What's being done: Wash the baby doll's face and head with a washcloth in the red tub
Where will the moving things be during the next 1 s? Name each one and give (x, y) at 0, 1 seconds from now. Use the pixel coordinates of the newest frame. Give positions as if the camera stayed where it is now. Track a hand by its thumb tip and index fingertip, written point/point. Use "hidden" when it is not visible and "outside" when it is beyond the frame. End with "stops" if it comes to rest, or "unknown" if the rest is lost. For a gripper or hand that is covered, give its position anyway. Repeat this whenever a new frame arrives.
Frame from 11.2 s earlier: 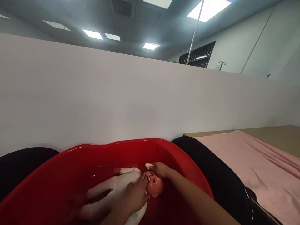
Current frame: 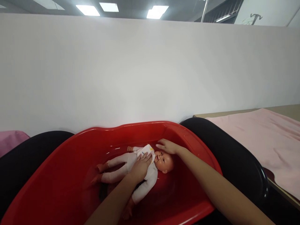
white washcloth: (147, 152) (135, 145)
left hand: (145, 166)/(154, 157) (129, 151)/(131, 144)
right hand: (155, 146)/(156, 146) (159, 139)/(159, 138)

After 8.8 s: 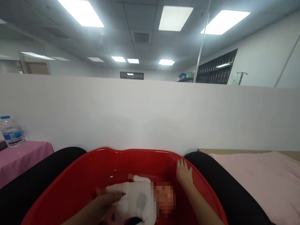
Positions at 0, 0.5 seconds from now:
right hand: (183, 170)/(178, 161) (163, 169)/(164, 158)

